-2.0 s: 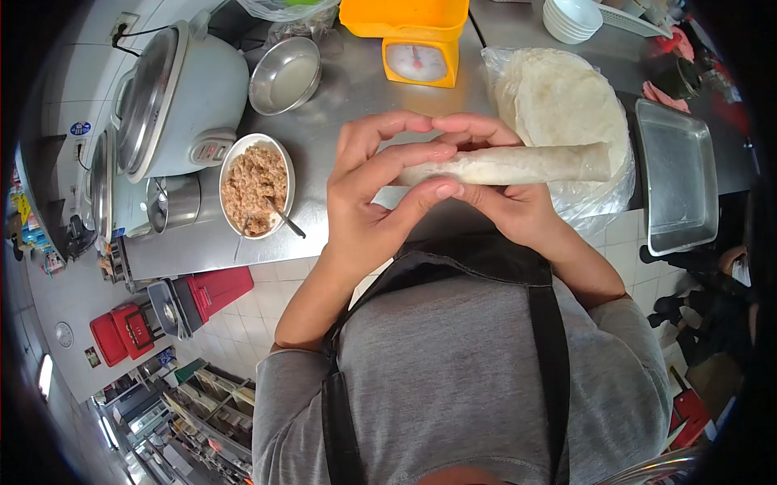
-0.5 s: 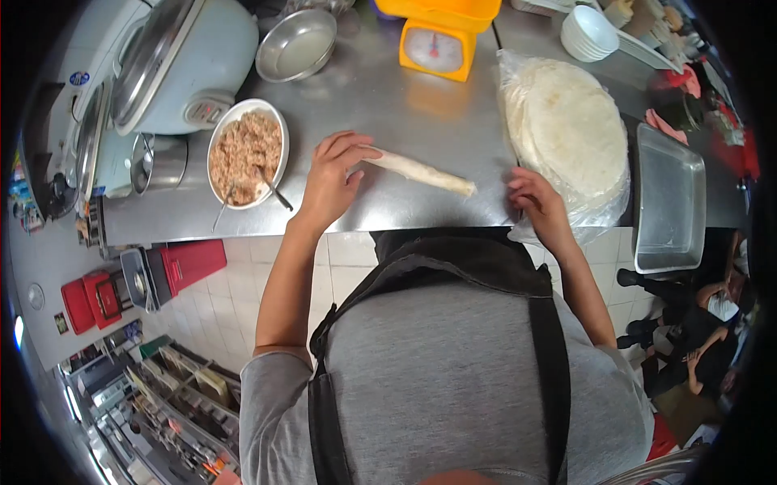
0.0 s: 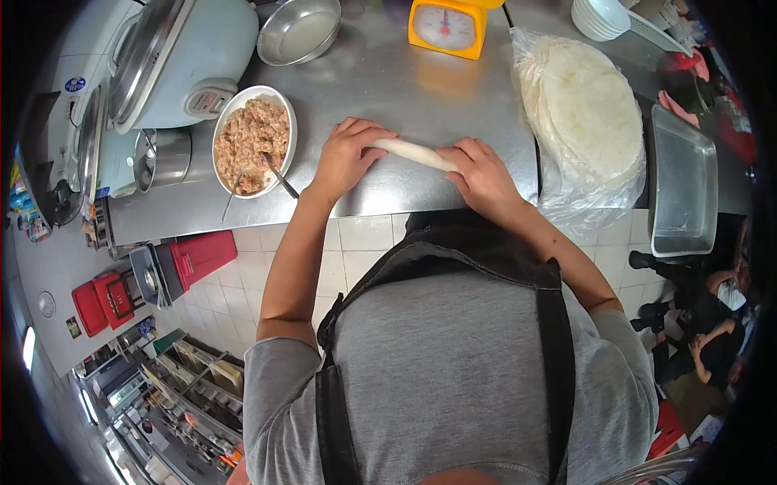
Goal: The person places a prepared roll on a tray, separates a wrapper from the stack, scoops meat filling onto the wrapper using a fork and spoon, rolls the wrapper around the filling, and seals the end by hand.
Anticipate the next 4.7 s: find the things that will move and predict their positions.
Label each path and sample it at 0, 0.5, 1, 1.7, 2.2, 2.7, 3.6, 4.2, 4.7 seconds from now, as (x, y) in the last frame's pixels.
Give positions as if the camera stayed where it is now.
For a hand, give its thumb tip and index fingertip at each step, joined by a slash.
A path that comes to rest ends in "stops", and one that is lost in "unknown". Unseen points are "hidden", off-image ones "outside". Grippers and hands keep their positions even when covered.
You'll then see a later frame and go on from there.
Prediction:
long pale spring roll: (416, 154) (423, 160) (506, 180) (652, 182) (651, 182) (654, 183) (681, 182) (709, 195) (704, 196)
left hand: (383, 158)/(393, 135) (379, 157)/(393, 128) (393, 148)/(397, 116) (388, 125)/(380, 105) (388, 123)/(379, 105) (389, 122)/(380, 105) (460, 103)/(456, 80) (707, 179)/(717, 183) (710, 187)/(721, 193)
right hand: (451, 178)/(442, 153) (423, 163)/(411, 141) (503, 191)/(494, 175) (651, 182)/(655, 170) (651, 167)/(656, 152) (653, 157)/(660, 137) (687, 219)/(698, 198) (713, 190)/(724, 176) (693, 173)/(697, 172)

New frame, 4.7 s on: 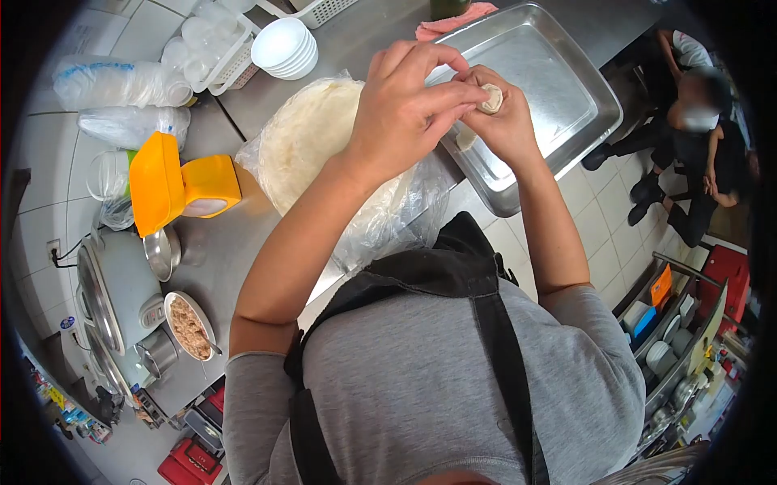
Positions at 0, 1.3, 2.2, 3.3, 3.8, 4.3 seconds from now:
long pale spring roll: (476, 121) (477, 120) (484, 116) (484, 108) (471, 139) (465, 143)
left hand: (461, 109)/(482, 97) (470, 101)/(485, 94) (488, 91)/(494, 87) (455, 84)/(456, 73) (329, 127)/(328, 105) (303, 168)/(302, 153)
right hand: (447, 107)/(457, 96) (455, 111)/(454, 88) (457, 104)/(460, 88) (484, 85)/(486, 71) (495, 185)/(496, 150) (461, 137)/(456, 109)

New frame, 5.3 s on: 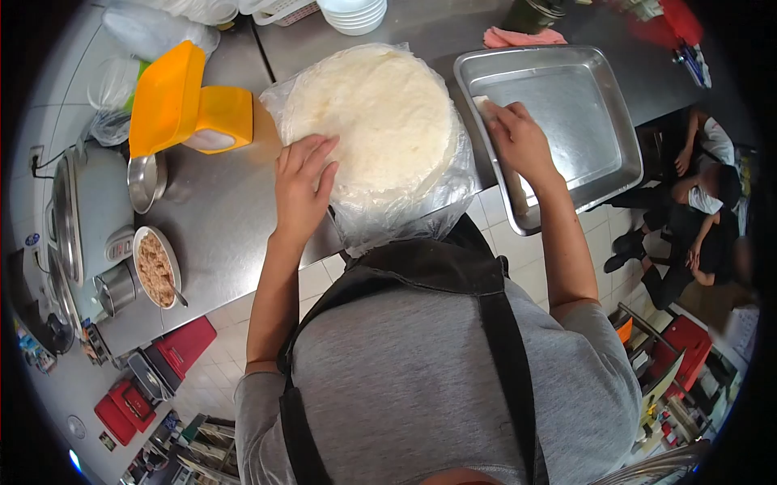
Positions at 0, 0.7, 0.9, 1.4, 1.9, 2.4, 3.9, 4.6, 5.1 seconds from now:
thin round spring roll wrapper: (370, 120) (370, 120) (370, 120) (373, 136) (393, 146) (355, 147) (366, 150) (347, 149) (356, 168)
left hand: (334, 168)/(334, 143) (322, 188)/(308, 163) (322, 173)/(304, 155) (358, 153)/(359, 143) (373, 155)/(360, 130) (296, 156)/(307, 141) (338, 166)/(347, 153) (302, 152)/(312, 147) (363, 180)/(352, 171)
right hand: (495, 125)/(490, 101) (359, 194)/(353, 140) (362, 191)/(346, 148) (351, 188)/(356, 132) (406, 115)/(372, 117) (345, 199)/(331, 173) (367, 168)/(358, 148) (365, 189)/(359, 157) (362, 166)/(347, 161)

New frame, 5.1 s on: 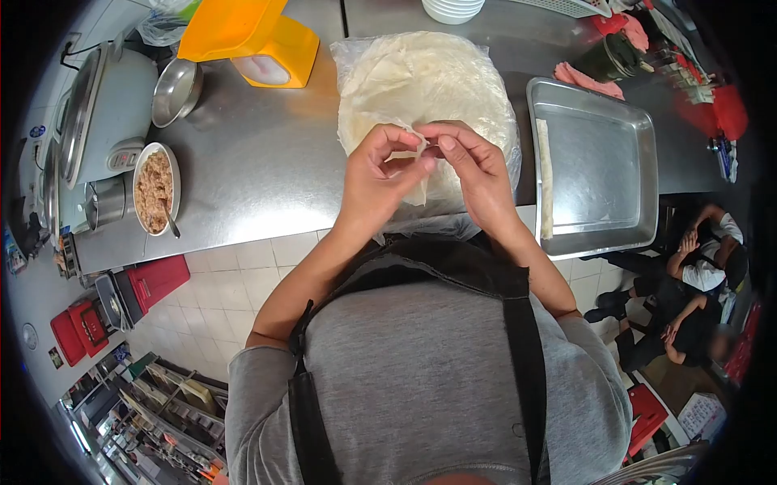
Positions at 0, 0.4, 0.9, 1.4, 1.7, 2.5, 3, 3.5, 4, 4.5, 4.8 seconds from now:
thin round spring roll wrapper: (410, 145) (415, 132) (425, 80) (422, 77) (429, 100) (414, 129) (406, 133) (408, 120) (405, 122) (406, 122) (415, 121)
left hand: (430, 157)/(421, 144) (393, 128)/(406, 129) (419, 127)/(412, 96) (383, 126)/(387, 94) (378, 129)/(386, 121) (406, 139)/(404, 130) (401, 126)/(396, 114) (404, 129)/(401, 121) (399, 134)/(405, 134) (393, 132)/(402, 132) (408, 136)/(412, 130)
right hand: (438, 142)/(422, 132) (414, 183)/(441, 114) (459, 133)/(457, 97) (465, 128)/(455, 99) (441, 154)/(441, 126) (425, 133)/(423, 133) (409, 154)/(415, 132) (409, 146)/(408, 138) (410, 142)/(411, 135) (409, 142)/(414, 129) (417, 138)/(419, 129)

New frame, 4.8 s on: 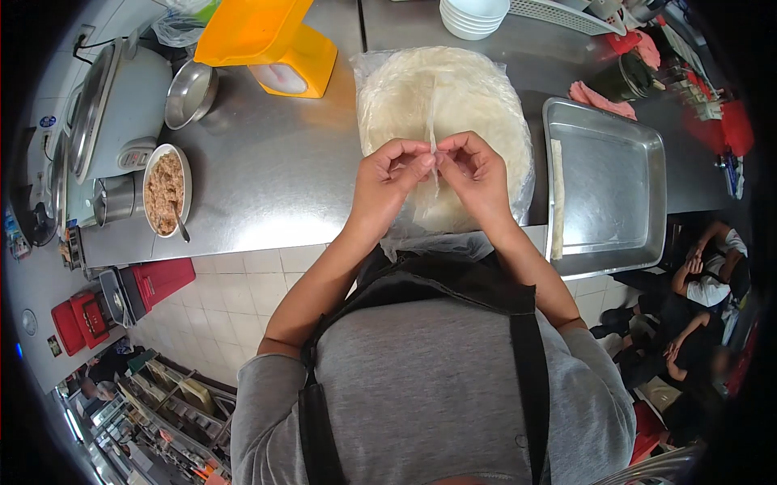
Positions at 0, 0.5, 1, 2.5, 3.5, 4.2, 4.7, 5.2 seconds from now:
thin round spring roll wrapper: (433, 139) (438, 150) (438, 153) (454, 155) (446, 159) (453, 173) (455, 177) (449, 169)
left hand: (427, 155)/(431, 149) (439, 163)/(433, 146) (437, 163)/(433, 155) (449, 171)/(439, 156) (460, 182)/(441, 146) (442, 172)/(445, 150) (444, 168)/(449, 141) (451, 188)/(424, 118)
right hand: (435, 157)/(437, 148) (442, 153)/(443, 146) (442, 158)/(445, 154) (453, 152)/(461, 134) (451, 159)/(451, 147) (448, 168)/(454, 153) (456, 160)/(462, 150) (473, 155)/(476, 132)

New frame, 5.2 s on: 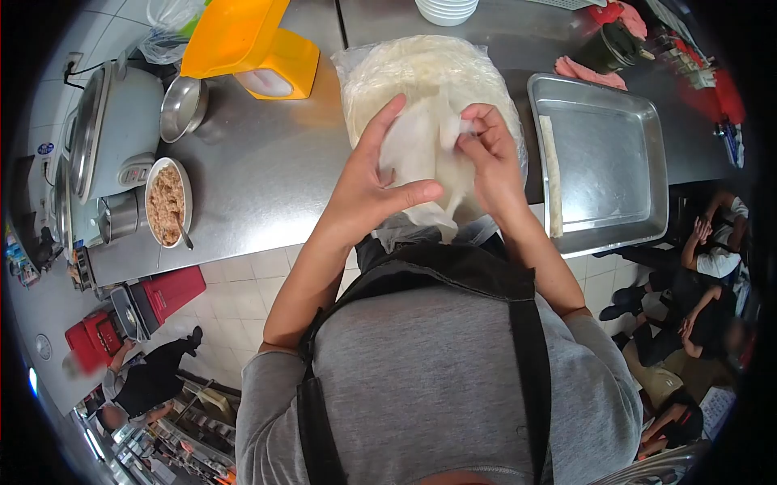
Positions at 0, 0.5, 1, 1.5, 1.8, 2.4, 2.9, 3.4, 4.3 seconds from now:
thin round spring roll wrapper: (432, 152) (401, 163) (301, 208) (233, 235) (208, 244) (210, 246) (211, 236) stops
left hand: (434, 168)/(402, 104) (344, 168)/(357, 147) (268, 250)/(265, 187) (218, 218)/(209, 207) (206, 230)/(190, 214) (196, 225)/(182, 223) (202, 218)/(189, 219) (205, 223)/(192, 225) (203, 225)/(194, 222)
right hand: (456, 136)/(458, 113) (453, 114)/(456, 112) (341, 143)/(337, 124) (250, 221)/(231, 194) (212, 227)/(193, 220) (217, 237)/(218, 211) (223, 227)/(212, 204) (214, 222)/(206, 210) (220, 222)/(211, 204)

